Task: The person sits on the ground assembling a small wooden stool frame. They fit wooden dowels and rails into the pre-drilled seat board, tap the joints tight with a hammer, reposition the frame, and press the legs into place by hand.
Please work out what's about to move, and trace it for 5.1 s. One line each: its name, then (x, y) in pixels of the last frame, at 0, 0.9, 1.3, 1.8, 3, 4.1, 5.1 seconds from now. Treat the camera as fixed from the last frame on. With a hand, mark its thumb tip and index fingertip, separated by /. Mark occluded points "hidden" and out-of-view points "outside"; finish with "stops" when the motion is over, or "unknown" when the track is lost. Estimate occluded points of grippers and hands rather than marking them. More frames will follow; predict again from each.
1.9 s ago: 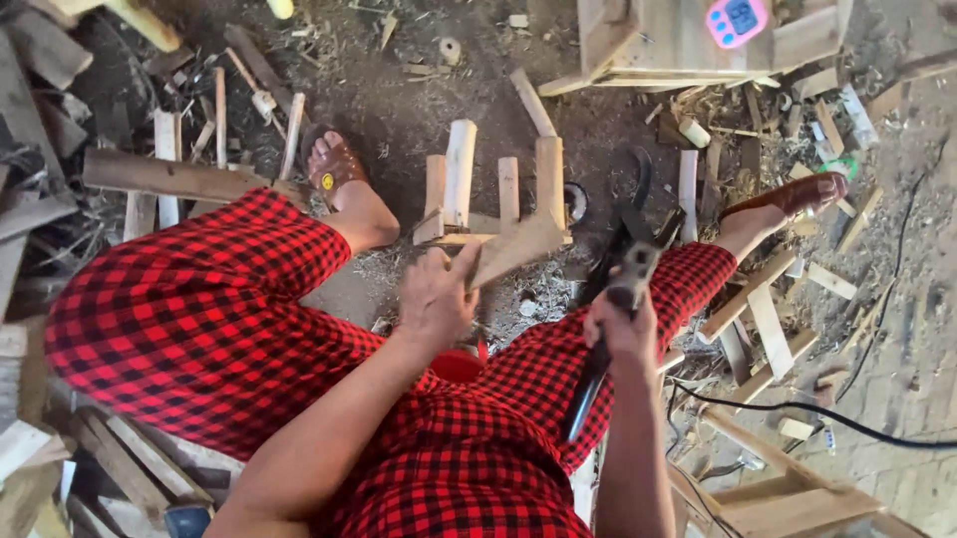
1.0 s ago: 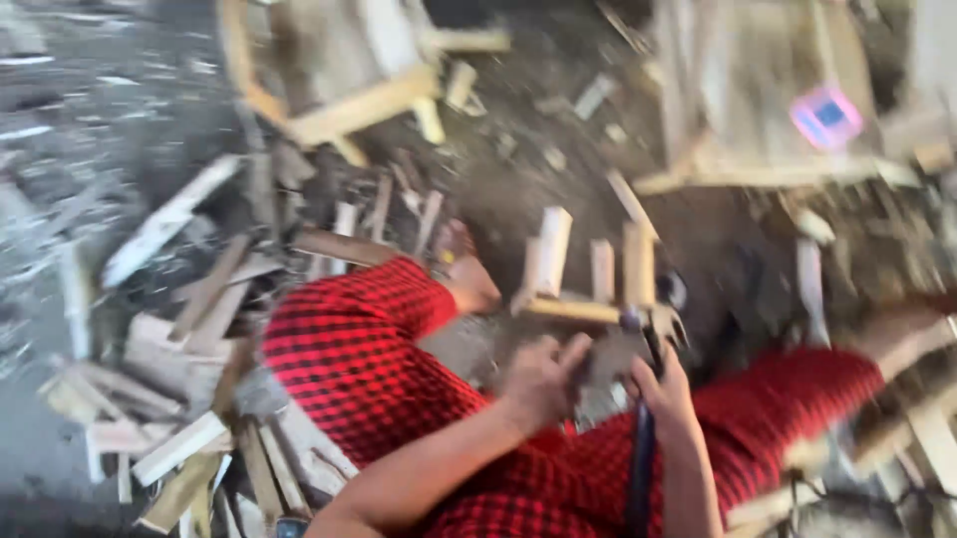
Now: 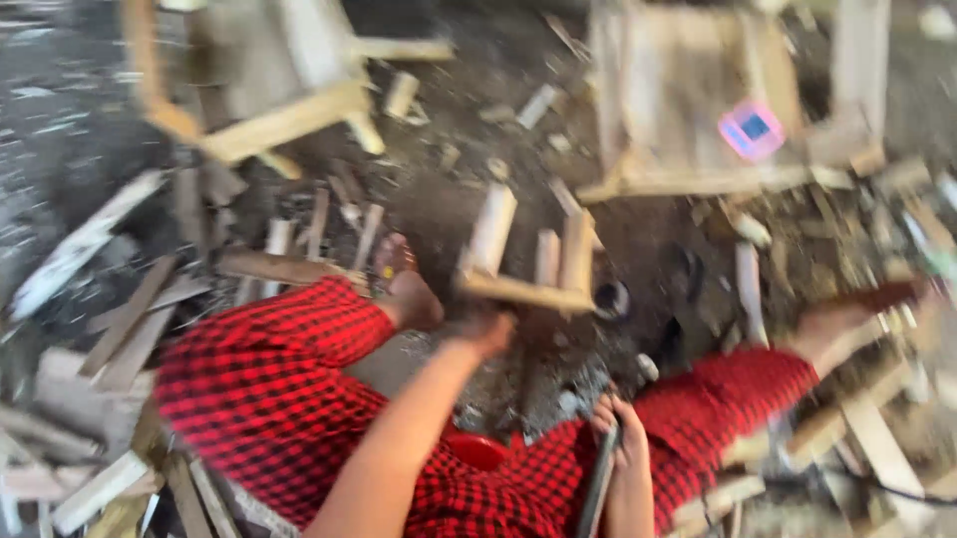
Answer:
claw hammer with black handle: (609, 445) (643, 427) (640, 412) (564, 386) (416, 270) (413, 282) (421, 298)
flat wooden slat: (481, 326) (581, 288) (606, 248) (370, 198) (370, 295) (366, 303) (366, 303)
left hand: (501, 325)/(504, 311) (575, 319)/(566, 276) (583, 269)/(584, 236) (382, 231)/(358, 195) (382, 302)/(366, 280) (379, 309)/(368, 287) (374, 314)/(362, 287)
right hand: (616, 403)/(613, 386) (651, 398)/(675, 373) (637, 390)/(669, 368) (550, 396)/(569, 349) (393, 265)/(402, 242) (403, 278)/(409, 256) (398, 285)/(410, 261)

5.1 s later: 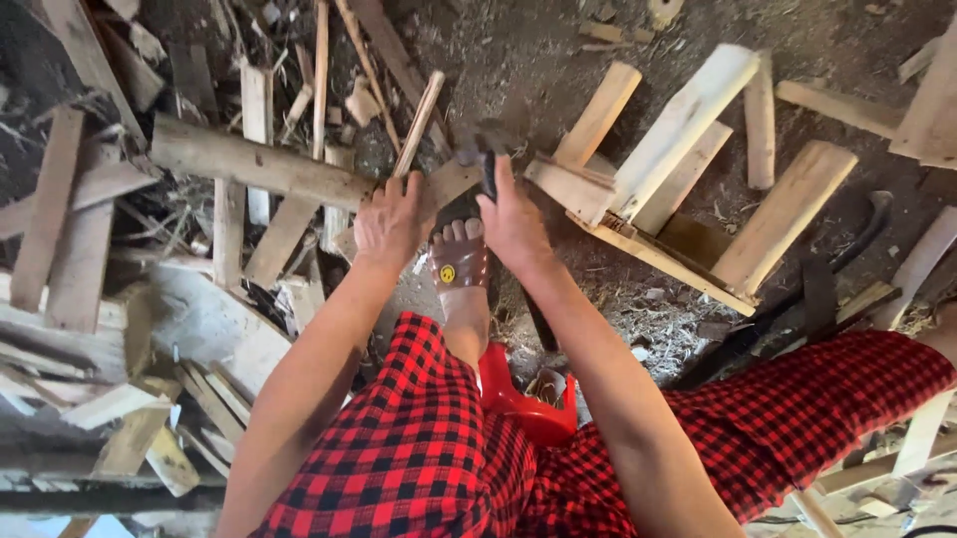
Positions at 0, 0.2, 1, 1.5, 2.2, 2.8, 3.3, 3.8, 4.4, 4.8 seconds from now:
claw hammer with black handle: (505, 224) (541, 259) (737, 524) (689, 414) (643, 388) (652, 386) (650, 388) (633, 375) (605, 351) (727, 360)
flat wooden slat: (416, 202) (411, 198) (471, 366) (598, 313) (619, 314) (632, 338) (637, 342) (589, 278) (577, 257) (596, 274)
left hand: (425, 216)/(410, 178) (433, 219)/(406, 189) (456, 441)/(476, 356) (630, 332)/(603, 296) (634, 324)/(625, 307) (649, 373)/(641, 336) (653, 369)/(647, 340) (598, 286)/(586, 264) (600, 265)/(612, 243) (617, 249)/(625, 227)
right hand: (474, 200)/(493, 158) (505, 253)/(521, 201) (739, 533)/(720, 468) (721, 370)/(722, 370) (665, 331)/(664, 319) (676, 326)/(675, 321) (668, 332)/(671, 319) (647, 354)/(641, 324) (596, 351)/(606, 325) (698, 336)/(708, 349)

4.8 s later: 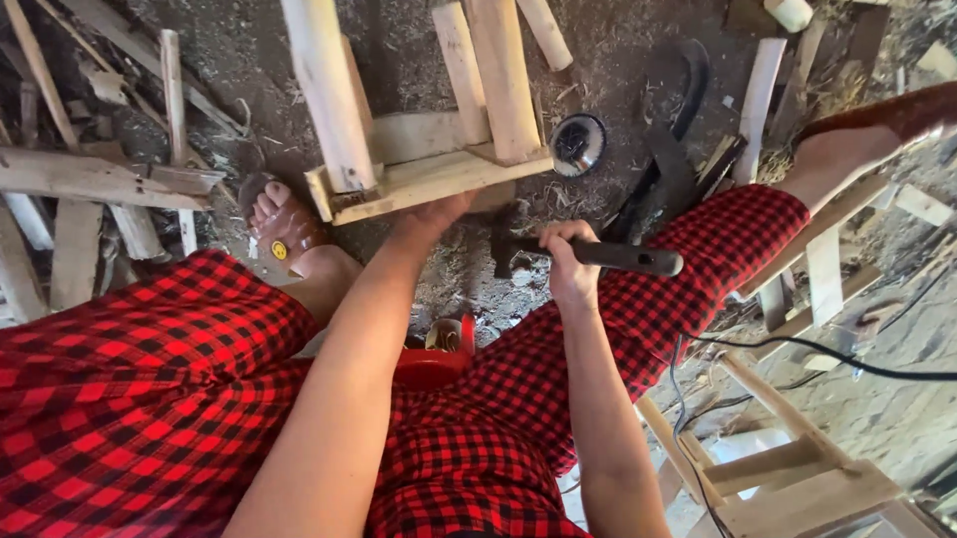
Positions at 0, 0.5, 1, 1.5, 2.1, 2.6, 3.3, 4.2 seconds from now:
claw hammer with black handle: (580, 251) (594, 234) (591, 226) (615, 179) (597, 218) (600, 204) (596, 194) (607, 191)
flat wooden slat: (456, 206) (464, 212) (472, 217) (472, 210) stops
left hand: (469, 174)/(467, 149) (481, 194)/(460, 195) (486, 224)/(487, 182) (486, 224)/(490, 181) (489, 223)/(493, 179) (489, 224)/(492, 182) stops
right hand: (546, 236)/(558, 246) (564, 217)/(577, 229) (559, 213)/(573, 222) (575, 176)/(590, 177) (565, 205)/(577, 216) (561, 194)/(575, 200) (590, 164)/(598, 185) (615, 151)/(628, 170)

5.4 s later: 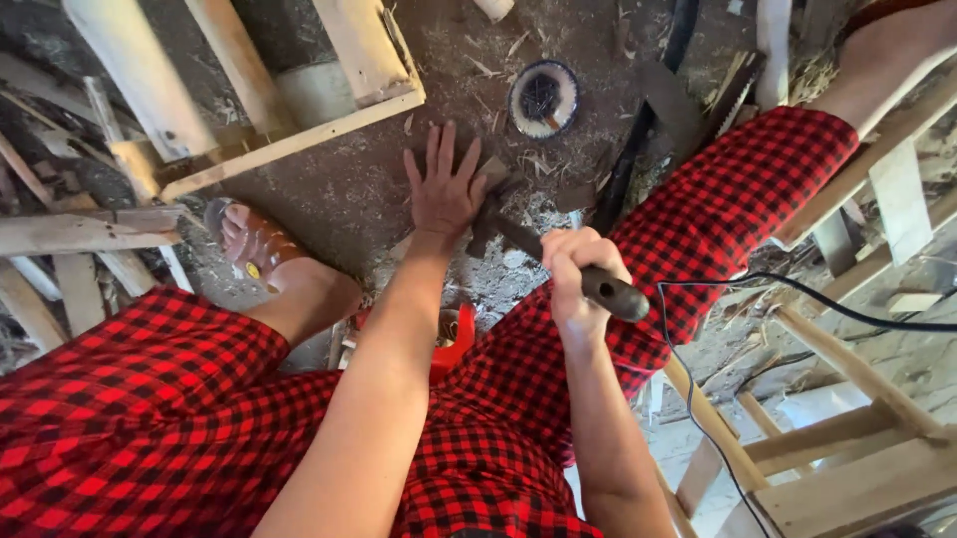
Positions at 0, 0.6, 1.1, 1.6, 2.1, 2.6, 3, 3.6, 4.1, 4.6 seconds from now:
claw hammer with black handle: (553, 257) (527, 286) (548, 374) outside outside (509, 472) (569, 395) (575, 365) (545, 386) (545, 386)
flat wooden slat: (453, 206) (451, 213) (468, 225) (462, 222) (462, 222) (462, 222) (462, 222) (462, 222) (437, 278) (492, 336)
small wooden stool frame: (262, 93) (262, 93) (262, 93) (262, 93) (262, 93) (262, 93) (262, 93) (262, 93) (301, 103) (376, 189)
left hand: (486, 173)/(479, 138) (481, 176)/(482, 151) (467, 197)/(474, 191) (464, 270)/(474, 257) (470, 256)/(496, 252) (465, 303)/(490, 291) (461, 245)/(455, 235) (430, 214)/(428, 204) (383, 204)/(382, 201) (431, 287)/(424, 288)
right hand: (552, 250)/(570, 277) (510, 315)/(514, 339) (541, 388)/(553, 408) (520, 472)/(537, 493) (670, 469)/(676, 475) (516, 510)/(521, 474) (521, 355)/(535, 320) (539, 276)/(554, 253) (488, 223)/(476, 196) (552, 301)/(541, 283)

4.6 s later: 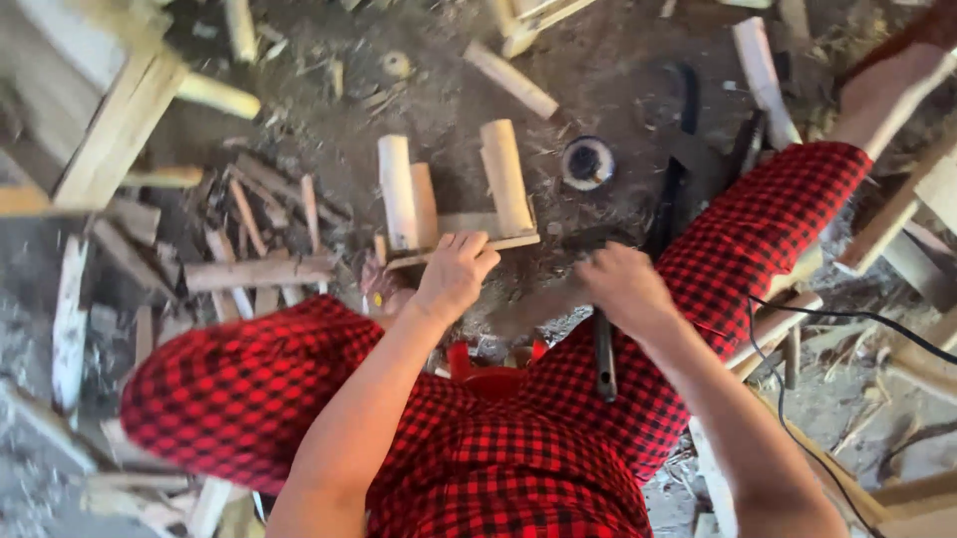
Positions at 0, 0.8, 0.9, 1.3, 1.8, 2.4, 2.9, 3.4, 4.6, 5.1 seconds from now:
flat wooden slat: (541, 303) (421, 251) (420, 251) (421, 241) (444, 231) stops
left hand: (490, 261)/(486, 263) (365, 259)/(375, 255) (363, 259)/(373, 255) (345, 242)/(350, 237) (495, 227)/(493, 228) (506, 225)/(506, 227) (513, 219)/(514, 219) (510, 220)/(510, 220) (518, 227)/(510, 232) (517, 225)/(510, 229)
right hand: (594, 286)/(581, 272) (499, 262)/(492, 221) (498, 262)/(488, 218) (532, 253)/(531, 199) (521, 243)/(526, 196) (522, 241)/(524, 198) (525, 240)/(528, 191) (526, 241)/(529, 194) (549, 249)/(561, 199) (535, 249)/(535, 194)

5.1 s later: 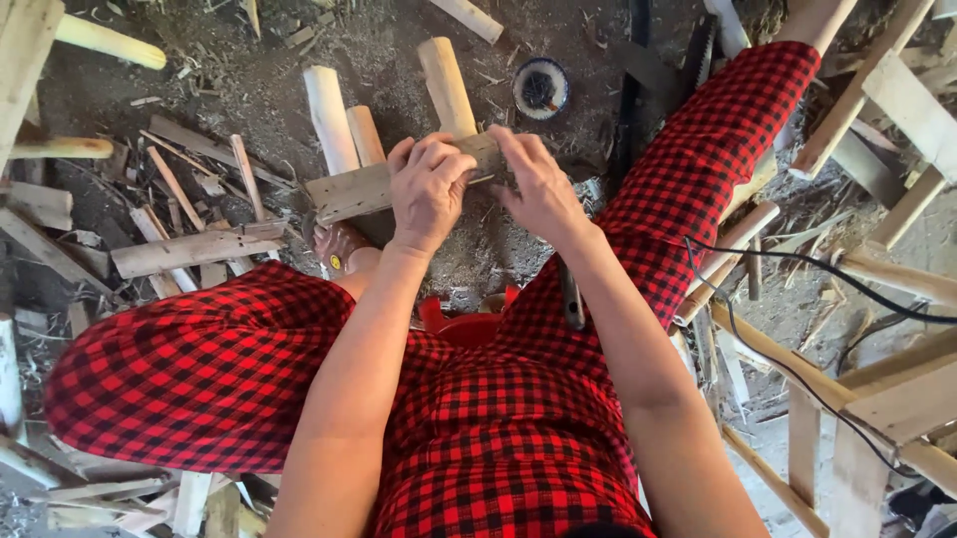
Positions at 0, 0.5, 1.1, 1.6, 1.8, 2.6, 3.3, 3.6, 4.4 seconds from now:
claw hammer with black handle: (570, 291) (570, 291) (570, 291) (570, 291) (570, 291) (615, 294) (542, 236) (539, 234) (535, 230)
right hand: (500, 189)/(496, 123) (496, 187)/(481, 129) (486, 181)/(483, 129) (483, 178)/(482, 123) (491, 180)/(495, 118) (606, 288)/(596, 225) (510, 246)/(533, 205) (508, 244)/(528, 201) (501, 239)/(521, 199)

